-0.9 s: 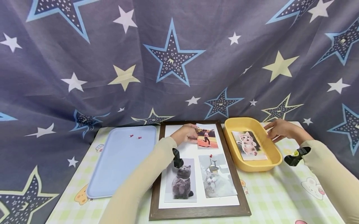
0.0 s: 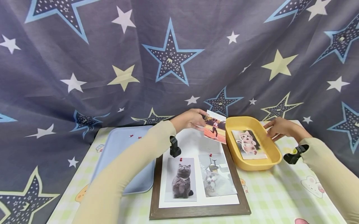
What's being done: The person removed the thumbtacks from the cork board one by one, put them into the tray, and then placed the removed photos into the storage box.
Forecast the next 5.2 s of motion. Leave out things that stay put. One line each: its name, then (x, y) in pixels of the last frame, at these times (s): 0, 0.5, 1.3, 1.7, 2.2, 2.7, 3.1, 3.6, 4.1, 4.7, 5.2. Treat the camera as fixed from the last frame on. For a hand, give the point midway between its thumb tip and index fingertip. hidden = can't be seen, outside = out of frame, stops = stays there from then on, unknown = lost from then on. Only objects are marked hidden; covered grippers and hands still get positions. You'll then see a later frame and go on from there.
photo of a runner on a red track: (215, 127) (225, 124) (234, 128) (237, 131) (241, 138) (244, 141) (246, 142) (247, 143) stops
left hand: (202, 121) (212, 117) (222, 123) (225, 125) (229, 130) (232, 133) (232, 132) (235, 131) (240, 127) (237, 124) (237, 125)

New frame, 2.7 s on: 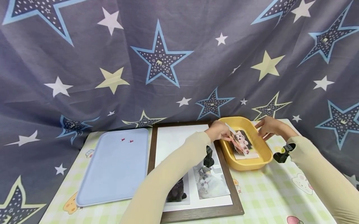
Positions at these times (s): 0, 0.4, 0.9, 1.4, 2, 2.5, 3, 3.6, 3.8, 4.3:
left hand: (224, 133) (224, 133) (227, 132) (232, 127) (229, 125) (229, 126) stops

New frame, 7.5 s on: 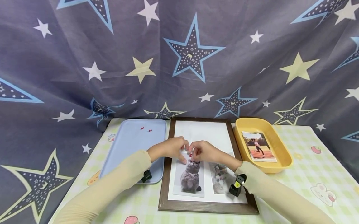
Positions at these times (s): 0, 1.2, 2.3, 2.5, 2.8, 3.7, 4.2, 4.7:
right hand: (186, 155) (187, 158) (191, 178) stops

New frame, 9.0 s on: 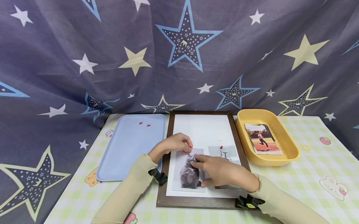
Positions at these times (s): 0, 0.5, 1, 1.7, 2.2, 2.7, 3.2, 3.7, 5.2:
red thumbtack: (191, 148) (191, 148) (191, 145) (187, 135) (173, 122) (157, 114) (146, 116) (140, 120) (139, 126)
left hand: (186, 149) (186, 149) (186, 147) (182, 136) (169, 121) (154, 114) (145, 115) (138, 117) (137, 125)

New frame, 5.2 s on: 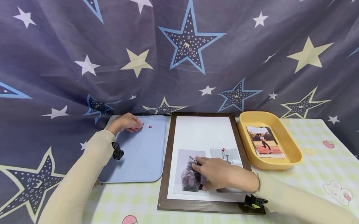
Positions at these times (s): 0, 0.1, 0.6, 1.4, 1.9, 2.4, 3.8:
left hand: (138, 126) (138, 127) (139, 129) (140, 130) (142, 125) (163, 129) (177, 144)

